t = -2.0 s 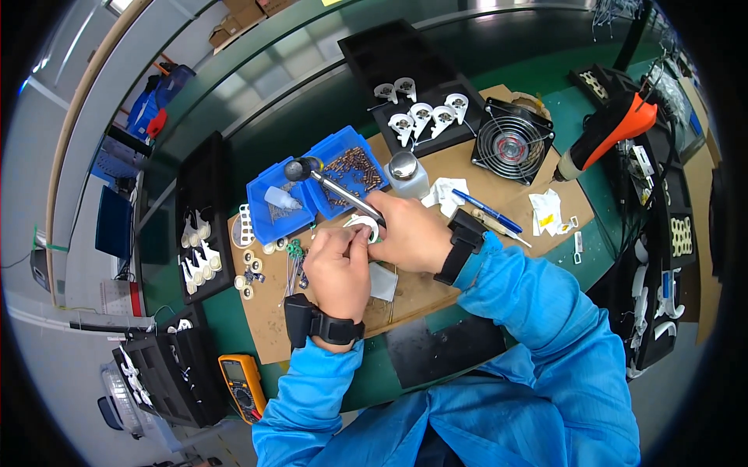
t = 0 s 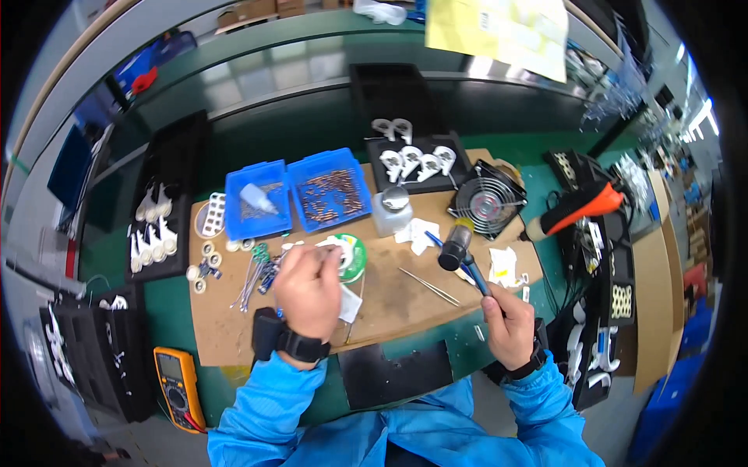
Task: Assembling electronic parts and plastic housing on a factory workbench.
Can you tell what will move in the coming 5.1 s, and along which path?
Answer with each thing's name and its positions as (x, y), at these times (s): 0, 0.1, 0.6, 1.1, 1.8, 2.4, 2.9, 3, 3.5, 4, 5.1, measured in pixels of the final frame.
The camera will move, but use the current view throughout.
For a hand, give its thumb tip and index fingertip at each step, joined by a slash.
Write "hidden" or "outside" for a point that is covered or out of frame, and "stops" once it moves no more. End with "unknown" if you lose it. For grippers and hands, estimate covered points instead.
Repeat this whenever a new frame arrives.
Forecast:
hammer with black grip: (479, 280) (493, 295) (510, 304) stops
white teardrop plastic housing with wire: (335, 251) (328, 264) (365, 364) (378, 386) (409, 393) (411, 401) (406, 407) (406, 407) (405, 406) (403, 406) (417, 401)
left hand: (334, 254)/(331, 254) (322, 265)/(321, 266) (337, 349)/(357, 353) (303, 367)/(310, 365) (306, 378)/(297, 357) (365, 402)/(359, 390) (357, 407)/(351, 396) (357, 408)/(351, 396) (357, 406)/(351, 396) (357, 402)/(352, 391) (371, 396)/(368, 387)
right hand: (484, 302)/(483, 291) (500, 314)/(501, 304) (442, 368)/(449, 341) (384, 405)/(387, 371) (416, 416)/(422, 372) (419, 425)/(421, 381) (416, 427)/(416, 387) (414, 428)/(416, 387) (413, 429)/(416, 386) (412, 429)/(416, 389) (424, 428)/(430, 384)

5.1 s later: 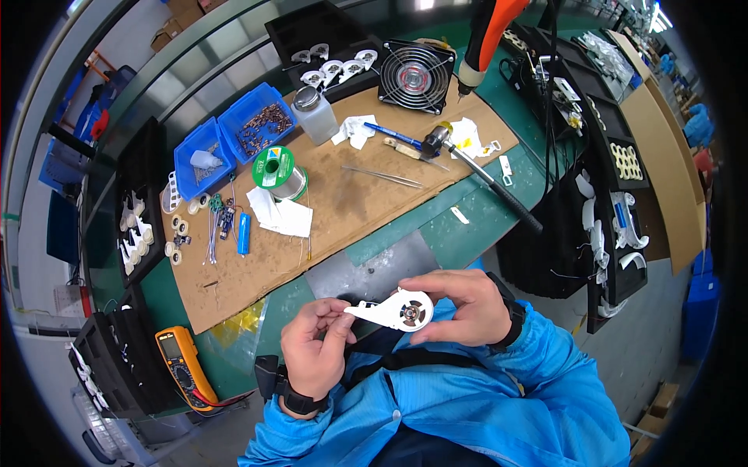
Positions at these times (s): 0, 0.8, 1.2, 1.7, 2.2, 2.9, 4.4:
white teardrop plastic housing with wire: (399, 311) (421, 303) (426, 289) (643, 134) (588, 84) (421, 56) (359, 45)
left hand: (346, 316)/(341, 306) (364, 313)/(360, 303) (375, 308)/(373, 300) (342, 315)/(337, 310) (357, 313)/(345, 301) (361, 316)/(354, 302) (297, 346)/(291, 344)
right hand: (414, 344)/(403, 284) (444, 326)/(431, 278) (450, 311)/(450, 262) (641, 143)/(646, 138) (599, 98)/(601, 80) (441, 80)/(440, 18) (369, 44)/(369, 43)

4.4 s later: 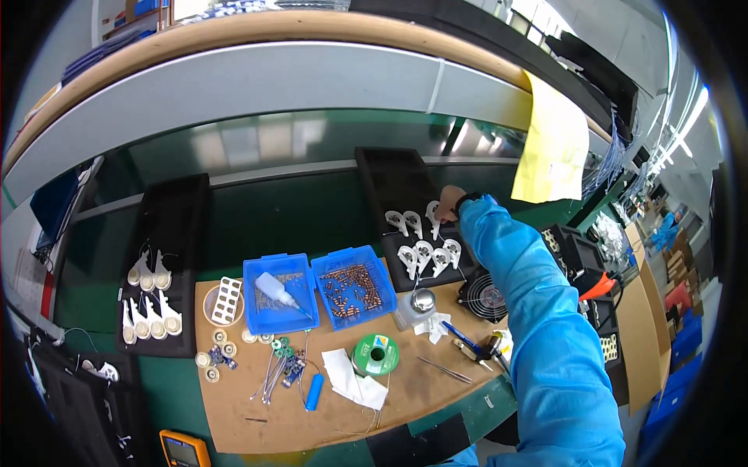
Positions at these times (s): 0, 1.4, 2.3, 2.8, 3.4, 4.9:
white teardrop plastic housing with wire: hidden hidden hidden hidden outside (460, 442)
right hand: (444, 220)/(443, 217) (420, 442)/(416, 439) (400, 456)/(403, 455) (410, 466)/(410, 465) outside (459, 456)/(459, 451)

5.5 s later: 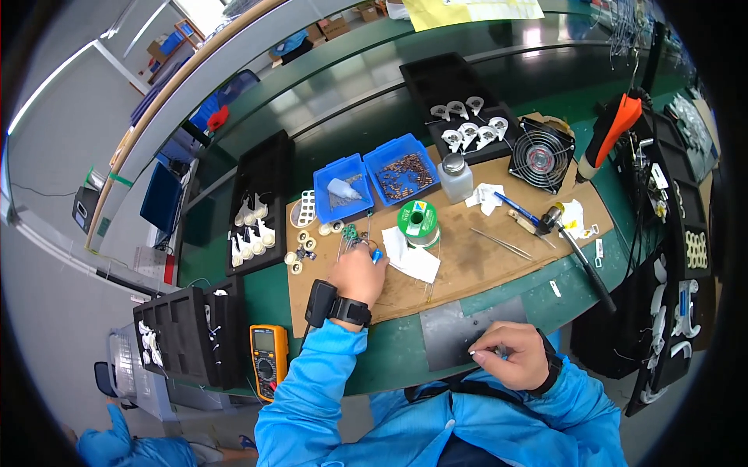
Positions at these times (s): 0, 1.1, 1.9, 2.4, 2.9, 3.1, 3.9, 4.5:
white teardrop plastic housing with wire: (503, 353) (499, 354) (492, 348) (458, 383) (458, 396) (459, 391) stops
small blue circuit board: hidden (416, 375) (426, 391) (413, 378) (392, 355) (391, 352) (394, 354) (399, 363)
blue cylindrical battery: (378, 255) hidden hidden hidden (430, 371) (430, 370) (418, 374) (420, 376)
left hand: (383, 260)/(367, 256) (423, 385)/(425, 362) (429, 398)/(429, 376) (418, 389)/(418, 365) (395, 360)/(389, 337) (397, 360)/(390, 336) (395, 359)/(390, 341) (404, 363)/(393, 350)
right hand: (478, 356)/(475, 351) (444, 386)/(441, 380) (449, 398)/(452, 395) (458, 391)/(449, 375) (477, 392)/(442, 370) (476, 390)/(444, 365) (469, 384)/(450, 364) (476, 380)/(454, 361)

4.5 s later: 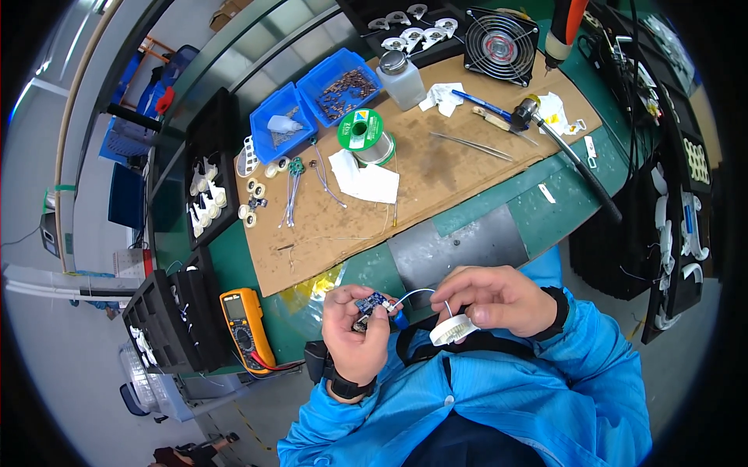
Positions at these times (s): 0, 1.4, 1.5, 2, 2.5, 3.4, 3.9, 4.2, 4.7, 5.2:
white teardrop plastic housing with wire: (452, 330) (410, 314) (408, 328) (406, 304) (448, 301) (414, 351) (393, 295) (396, 307) (398, 298) (400, 289)
small blue circuit board: (373, 306) (356, 307) (346, 309) (339, 313) (351, 333) (373, 328) (379, 327) (344, 324) (371, 330) (376, 332)
blue cylindrical battery: (400, 319) (392, 320) (383, 314) (373, 288) (397, 315) hidden hidden (484, 277) (468, 279) (452, 282)
left hand: (378, 306)/(362, 292) (359, 312)/(353, 291) (348, 312)/(340, 292) (339, 319)/(334, 292) (351, 338)/(345, 315) (377, 335)/(367, 311) (386, 330)/(373, 311) (350, 324)/(334, 309) (374, 331)/(357, 313) (387, 336)/(369, 315)
right hand: (467, 317)/(436, 295) (415, 310)/(408, 301) (420, 349)/(403, 316) (408, 338)/(395, 284) (467, 321)/(426, 289) (410, 334)/(397, 320) (408, 333)/(403, 326) (451, 291)/(452, 287) (396, 334)/(394, 331) (400, 335)/(400, 333)

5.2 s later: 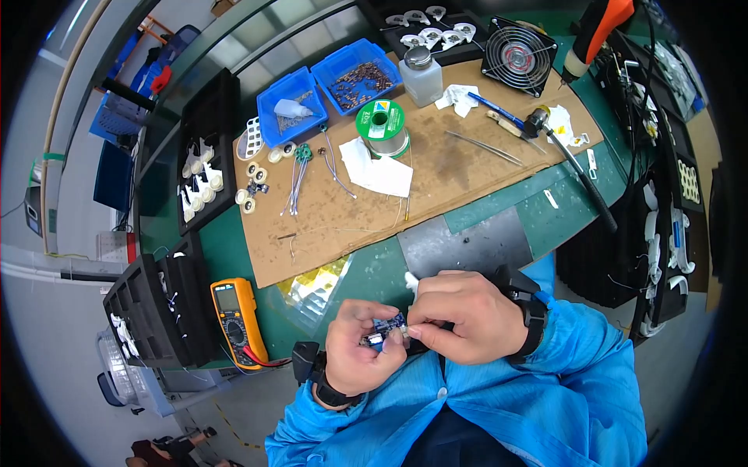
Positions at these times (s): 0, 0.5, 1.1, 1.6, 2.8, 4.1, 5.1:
white teardrop plastic housing with wire: (413, 284) (419, 300) (416, 322) (456, 306) (461, 272) (484, 274) (433, 308)
small blue circuit board: (387, 327) (364, 297) (358, 283) (366, 297) (389, 317) (284, 266) (317, 220)
blue cylindrical battery: (467, 277) (451, 279) (406, 247) (405, 257) (412, 305) (313, 259) (286, 243)
left hand: (398, 331)/(382, 309) (372, 301)/(364, 284) (361, 285)/(356, 269) (371, 306)/(362, 282) (393, 325)/(385, 299) (289, 269)/(283, 249) (418, 320)/(428, 285)
right hand: (417, 330)/(417, 328) (450, 297)/(428, 258) (437, 340)/(420, 326) (450, 338)/(439, 283) (445, 313)/(441, 227) (453, 244)/(452, 257) (442, 312)/(425, 304)

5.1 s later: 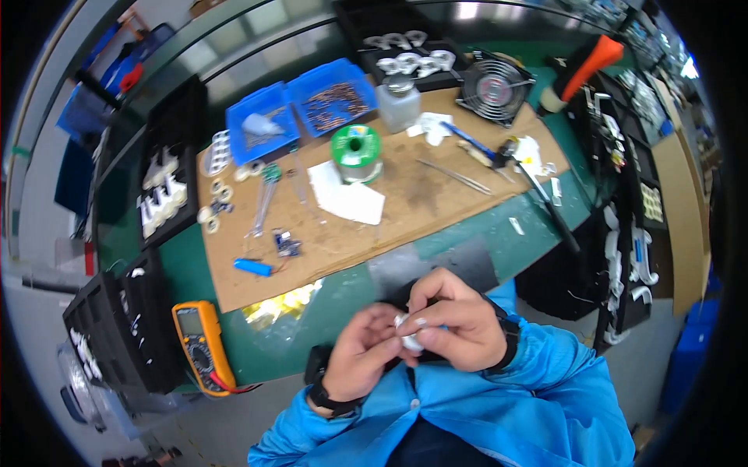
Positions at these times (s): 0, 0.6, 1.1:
white teardrop plastic housing with wire: (409, 333) (405, 333) (386, 315)
left hand: (394, 344)/(400, 310) (426, 339)/(406, 300) (413, 325)/(389, 282)
right hand: (420, 337)/(403, 330) (454, 300)/(432, 300) (461, 180)/(460, 171)

